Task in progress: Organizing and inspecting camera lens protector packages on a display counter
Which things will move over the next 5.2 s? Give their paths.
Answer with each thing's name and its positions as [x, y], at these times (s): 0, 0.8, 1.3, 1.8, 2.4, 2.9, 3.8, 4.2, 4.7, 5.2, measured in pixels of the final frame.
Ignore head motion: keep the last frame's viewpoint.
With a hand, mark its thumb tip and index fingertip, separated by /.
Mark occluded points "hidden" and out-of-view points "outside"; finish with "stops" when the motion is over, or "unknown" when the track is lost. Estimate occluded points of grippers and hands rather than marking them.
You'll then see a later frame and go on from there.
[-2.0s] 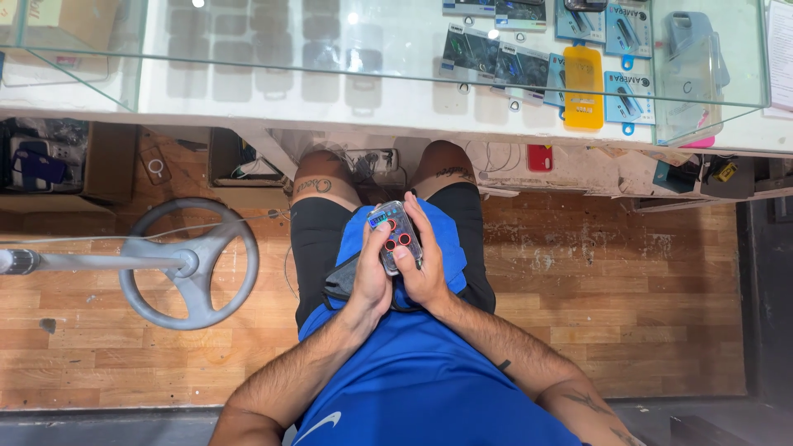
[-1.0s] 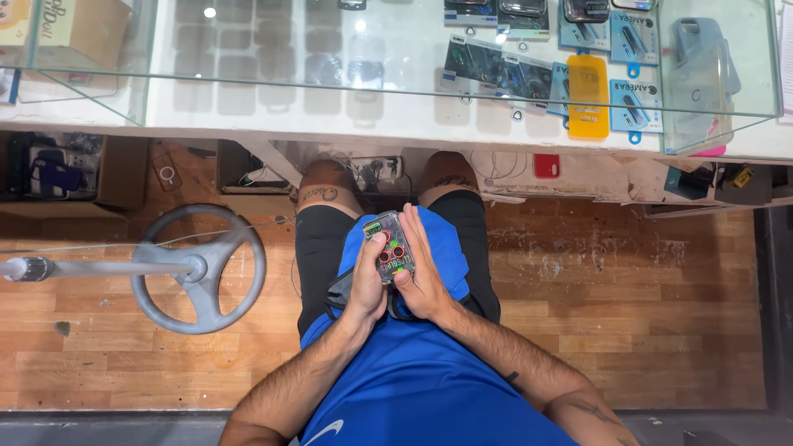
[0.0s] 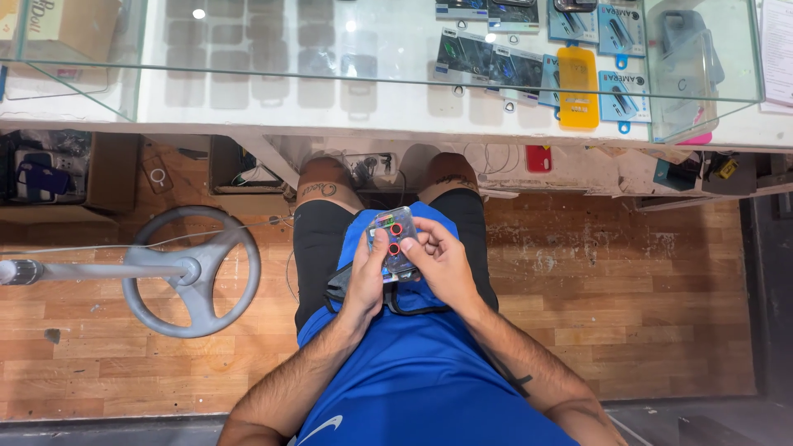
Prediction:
stack of clear lens protector packages: [395, 243] [398, 243] [392, 247] [378, 247] [372, 243] [382, 244] [389, 245] [378, 244] [387, 244] [386, 243]
left hand: [381, 227]/[389, 218] [387, 224]/[387, 210] [380, 226]/[381, 213] [368, 231]/[364, 218] [354, 228]/[365, 221] [363, 227]/[374, 223] [378, 234]/[371, 220] stops
right hand: [403, 243]/[407, 221] [429, 238]/[429, 214] [418, 238]/[421, 211] [386, 260]/[397, 228] [433, 223]/[436, 208] [414, 238]/[415, 208] [401, 249]/[410, 225] [415, 236]/[416, 217] [416, 239]/[417, 217] [411, 234]/[407, 213]

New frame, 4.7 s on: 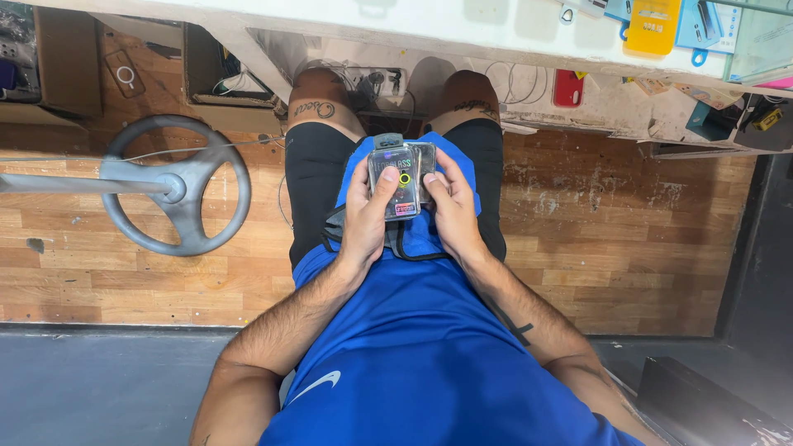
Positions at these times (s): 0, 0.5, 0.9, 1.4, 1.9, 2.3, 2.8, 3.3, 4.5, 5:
stack of clear lens protector packages: [399, 181] [399, 181] [414, 189] [401, 181] [402, 182] [397, 182] [403, 182] [399, 179] [401, 177] [406, 179]
left hand: [392, 166]/[385, 149] [392, 166]/[382, 148] [420, 175]/[394, 143] [405, 170]/[377, 142] [389, 168]/[379, 145] stops
right hand: [431, 176]/[434, 150] [431, 172]/[426, 145] [456, 189]/[436, 129] [412, 186]/[431, 152] [433, 176]/[438, 157] [449, 166]/[458, 147] [429, 175]/[426, 153] [438, 173]/[431, 144] [462, 155]/[470, 139] [434, 169]/[436, 142]

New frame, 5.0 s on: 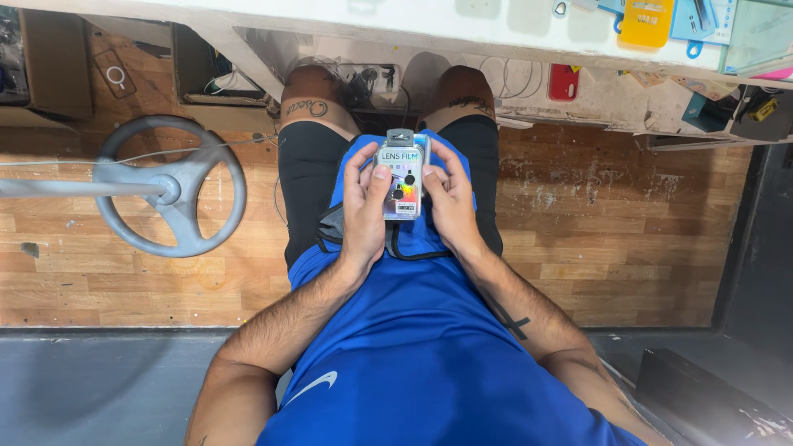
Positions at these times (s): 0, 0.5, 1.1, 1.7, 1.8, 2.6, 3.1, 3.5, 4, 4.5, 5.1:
left hand: [382, 169]/[374, 146] [382, 168]/[373, 143] [388, 170]/[371, 147] [380, 160]/[383, 149] [379, 158]/[383, 148] [371, 162]/[378, 147] [375, 164]/[375, 146] [381, 166]/[376, 143] [367, 163]/[368, 143] [376, 164]/[369, 144] [375, 163]/[372, 142]
right hand: [428, 167]/[430, 141] [425, 167]/[415, 141] [405, 187]/[428, 153] [413, 179]/[430, 149] [412, 179]/[429, 149] [425, 170]/[434, 138] [424, 177]/[415, 142] [423, 179]/[414, 142] [419, 175]/[422, 145] [410, 178]/[430, 149] [434, 165]/[447, 136]

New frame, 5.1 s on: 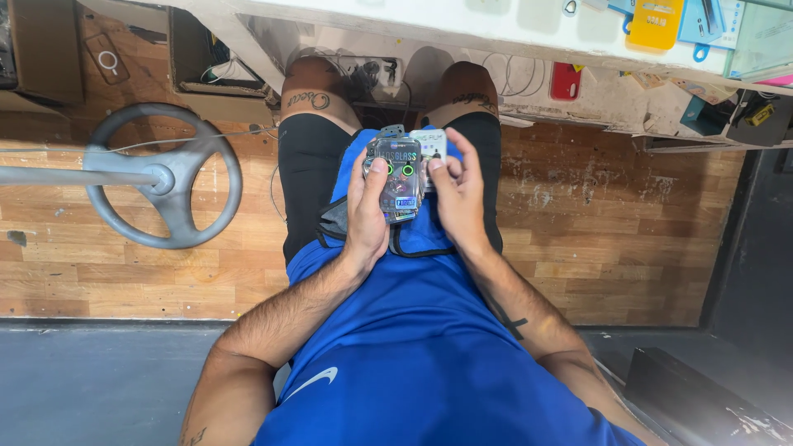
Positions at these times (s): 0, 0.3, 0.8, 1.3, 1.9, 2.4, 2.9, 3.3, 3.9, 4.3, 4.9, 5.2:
left hand: [380, 159]/[376, 137] [384, 160]/[380, 139] [382, 156]/[375, 136] [384, 158]/[377, 137] [386, 160]/[378, 140] [383, 163]/[375, 142] [393, 162]/[379, 138] [394, 161]/[385, 142] [390, 159]/[388, 143] [390, 162]/[392, 143] [392, 159]/[381, 134] [388, 158]/[379, 135]
right hand: [438, 162]/[452, 133] [434, 165]/[432, 137] [439, 164]/[435, 141] [438, 163]/[444, 143] [435, 162]/[436, 137] [431, 170]/[420, 142] [405, 187]/[422, 163] [424, 173]/[432, 161] [458, 152]/[452, 140] [437, 167]/[442, 142] [430, 169]/[425, 139] [446, 178]/[437, 140]

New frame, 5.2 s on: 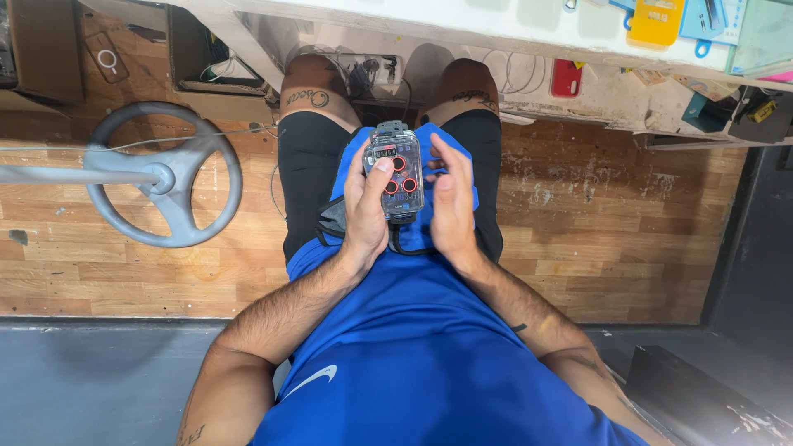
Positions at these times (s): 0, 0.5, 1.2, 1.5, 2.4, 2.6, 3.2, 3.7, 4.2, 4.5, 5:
right hand: [446, 177]/[436, 138] [418, 173]/[429, 151] [440, 155]/[446, 136] [433, 164]/[428, 142] [432, 169]/[438, 149] [461, 150]/[467, 135] [432, 166]/[430, 144] [431, 165]/[437, 138] [410, 185]/[421, 159] [422, 176]/[427, 154] [456, 154]/[465, 133]

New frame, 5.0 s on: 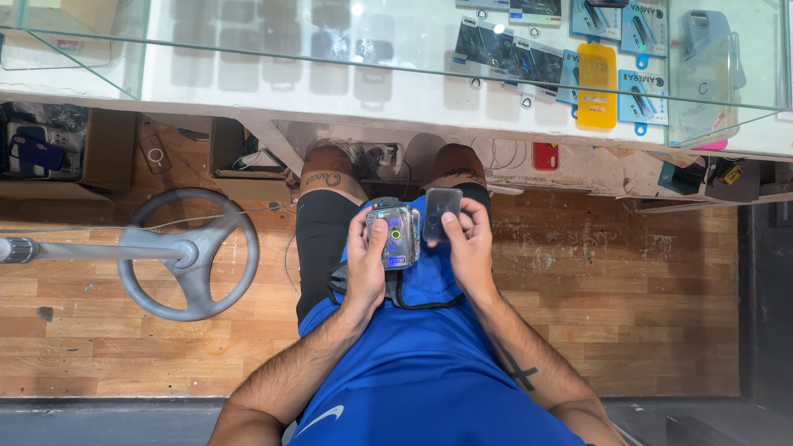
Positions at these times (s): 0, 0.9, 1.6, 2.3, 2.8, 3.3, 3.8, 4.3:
stack of clear lens protector packages: [393, 235] [400, 237] [404, 237] [410, 237] [405, 237] [398, 221] [450, 123] outside
left hand: [379, 220]/[378, 208] [387, 222]/[380, 207] [393, 224]/[381, 206] [405, 227]/[390, 203] [405, 233]/[399, 202] [401, 214]/[398, 190] [428, 177]/[376, 65] [446, 64]/outside
right hand: [445, 218]/[451, 202] [430, 231]/[432, 203] [407, 249]/[429, 201] [414, 238]/[427, 193] [410, 239]/[420, 192] [410, 233]/[417, 184] [462, 117]/[467, 47] outside

